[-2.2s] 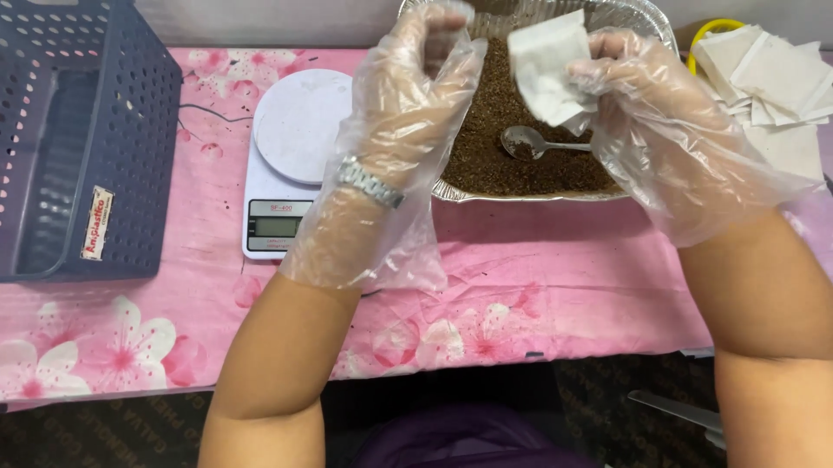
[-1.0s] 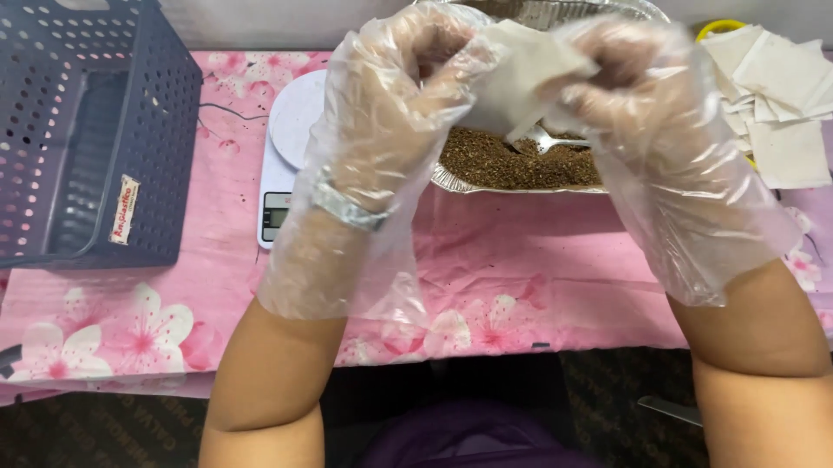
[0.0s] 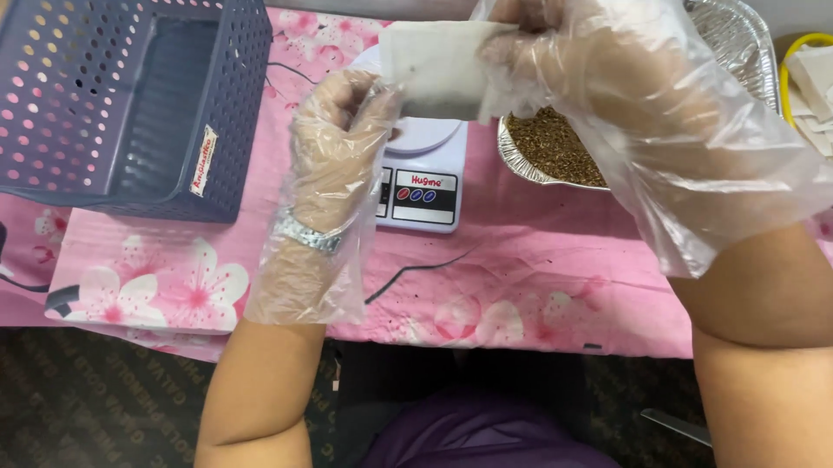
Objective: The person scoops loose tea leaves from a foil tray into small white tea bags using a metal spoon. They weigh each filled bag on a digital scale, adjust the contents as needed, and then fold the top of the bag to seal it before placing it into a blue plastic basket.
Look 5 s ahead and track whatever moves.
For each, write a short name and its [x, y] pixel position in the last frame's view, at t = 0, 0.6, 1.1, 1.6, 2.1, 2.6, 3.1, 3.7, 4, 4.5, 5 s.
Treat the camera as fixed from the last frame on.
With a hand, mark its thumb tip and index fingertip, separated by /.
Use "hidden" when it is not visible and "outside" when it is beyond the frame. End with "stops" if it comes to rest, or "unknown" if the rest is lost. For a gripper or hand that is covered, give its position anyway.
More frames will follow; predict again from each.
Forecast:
white tea bag: [442, 69] [396, 80] [395, 82] [395, 82] [395, 82] [403, 82] [428, 62] [584, 137] [580, 155] [577, 133] [574, 140]
left hand: [396, 92]/[386, 90] [290, 81]/[301, 53] [285, 83]/[298, 56] [294, 82]/[298, 51] [360, 42]/[365, 28] [371, 44]/[373, 37] [400, 24]/[398, 27] [551, 92]/[550, 68] [551, 133]/[546, 106] [534, 115]/[527, 95] [497, 135]/[532, 121]
right hand: [488, 65]/[488, 63] [460, 84]/[443, 76] [459, 45]/[443, 34] outside [635, 85]/[658, 37] [735, 170]/[769, 121] [628, 159]/[626, 124] [617, 115]/[632, 100] [610, 131]/[614, 118] [625, 122]/[625, 101] [638, 127]/[626, 116]

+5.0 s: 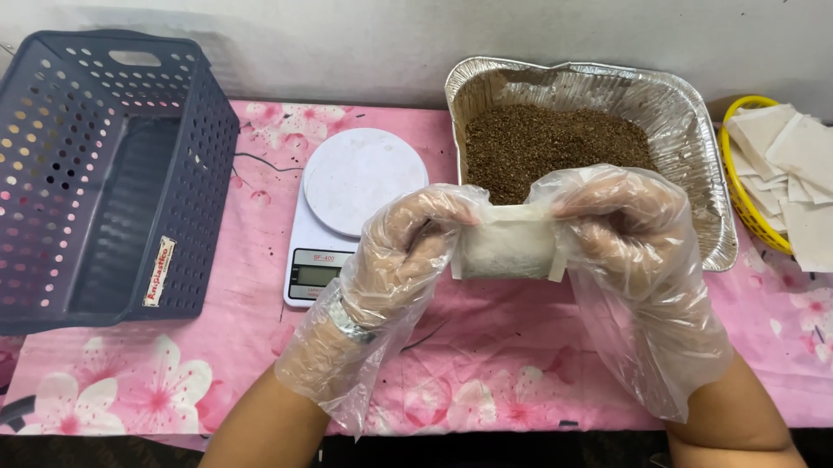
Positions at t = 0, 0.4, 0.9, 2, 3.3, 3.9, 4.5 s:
white tea bag: [508, 242] [512, 254] [507, 243] [515, 247] [507, 269] [519, 283] [526, 268]
left hand: [443, 229]/[470, 220] [452, 239]/[461, 225] [468, 234]/[461, 216] [477, 235]/[482, 228] [489, 255]/[499, 237] [506, 268]/[507, 269] [508, 264]/[511, 262]
right hand: [568, 225]/[559, 212] [583, 237]/[563, 226] [546, 229]/[555, 197] [570, 228]/[569, 220] [527, 266]/[522, 262] [536, 270]/[525, 254] [549, 262]/[518, 239]

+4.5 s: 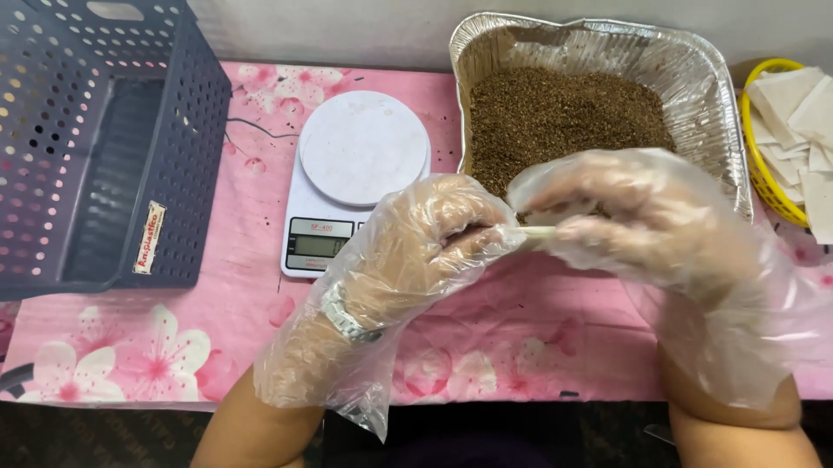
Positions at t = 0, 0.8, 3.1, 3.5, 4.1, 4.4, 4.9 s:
white tea bag: [531, 239] [514, 262] [106, 79] [181, 88] [162, 87] [177, 78] hidden
left hand: [511, 234]/[514, 233] [503, 233]/[511, 234] [33, 184]/[66, 64] [173, 77]/[175, 73] [199, 90]/[127, 82] [197, 69]/[171, 81] [196, 78]/[120, 56]
right hand: [555, 233]/[523, 210] [529, 258]/[526, 258] [613, 268]/[606, 250] [613, 256]/[599, 247] [587, 257]/[579, 255] [588, 262]/[578, 254] [582, 263]/[575, 259]

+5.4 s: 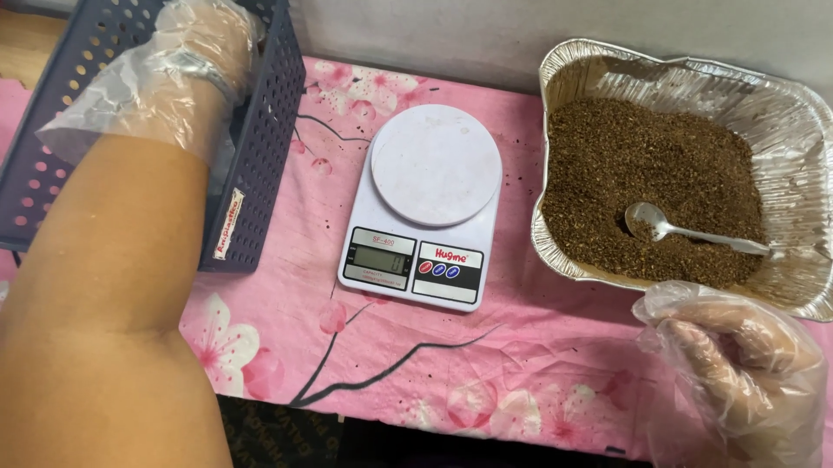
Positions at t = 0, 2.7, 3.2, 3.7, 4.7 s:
left hand: [253, 52]/[245, 32] [309, 291]/[395, 322] [512, 436]/[519, 297] [469, 392]/[507, 274] [762, 324]/[740, 230]
right hand: [673, 326]/[666, 319] outside outside outside outside

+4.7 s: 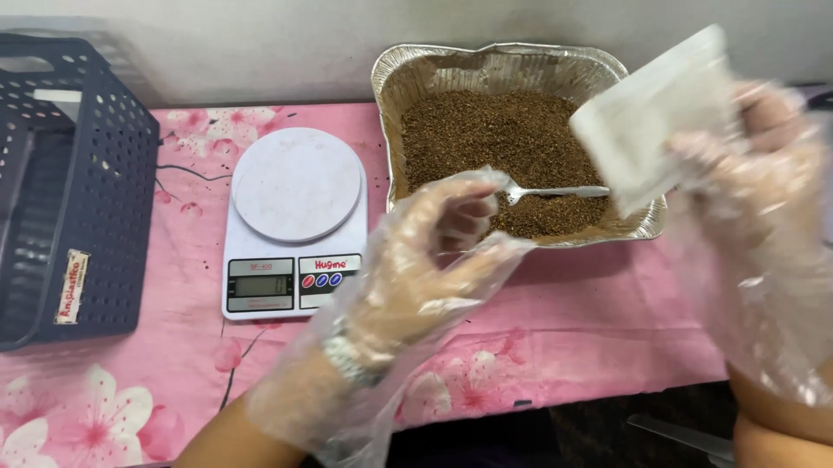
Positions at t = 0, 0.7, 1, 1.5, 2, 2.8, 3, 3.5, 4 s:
white tea bag: [655, 120] [432, 146] [462, 174] [439, 201] [437, 212] [439, 210] [443, 216] [470, 211] [478, 209]
left hand: [523, 255]/[502, 180] [430, 183]/[391, 140] [455, 210]/[418, 170] [447, 222]/[416, 169] [444, 223]/[419, 203] [453, 222]/[449, 207] [461, 223]/[470, 213] [445, 221]/[423, 167] [493, 254]/[455, 170]
right hand: [668, 137]/[707, 103] [571, 139]/[589, 100] [484, 191]/[484, 176] [525, 187]/[522, 170] [543, 204]/[503, 199] [508, 213]/[496, 209] [488, 222]/[509, 203] [519, 211]/[535, 207] [504, 210]/[512, 214]

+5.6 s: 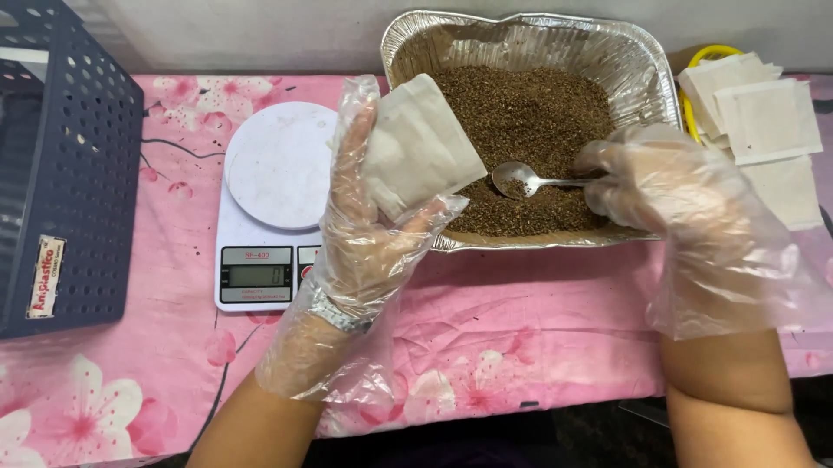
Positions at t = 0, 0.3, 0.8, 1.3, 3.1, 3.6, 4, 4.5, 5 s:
white tea bag: [419, 147] [428, 151] [430, 151] [454, 122] [475, 157] [497, 162] [500, 177] [498, 173] [492, 158]
metal spoon: [547, 182] [545, 175] [568, 108] [579, 99] [545, 172] [563, 167] [555, 166] [548, 171] [557, 161]
left hand: [455, 199]/[362, 112] [460, 203]/[374, 112] [460, 206]/[381, 114] [488, 176]/[410, 76] [502, 217]/[440, 92] [516, 232]/[458, 98] [529, 226]/[474, 109] [483, 213]/[461, 106] [525, 223]/[439, 119]
right hand: [594, 189]/[583, 161] [582, 180]/[584, 170] [622, 103]/[636, 101] [643, 95]/[632, 100] [575, 147]/[652, 203] [625, 151]/[578, 150] [631, 146]/[570, 147] [631, 145]/[561, 141] [639, 149]/[571, 130]

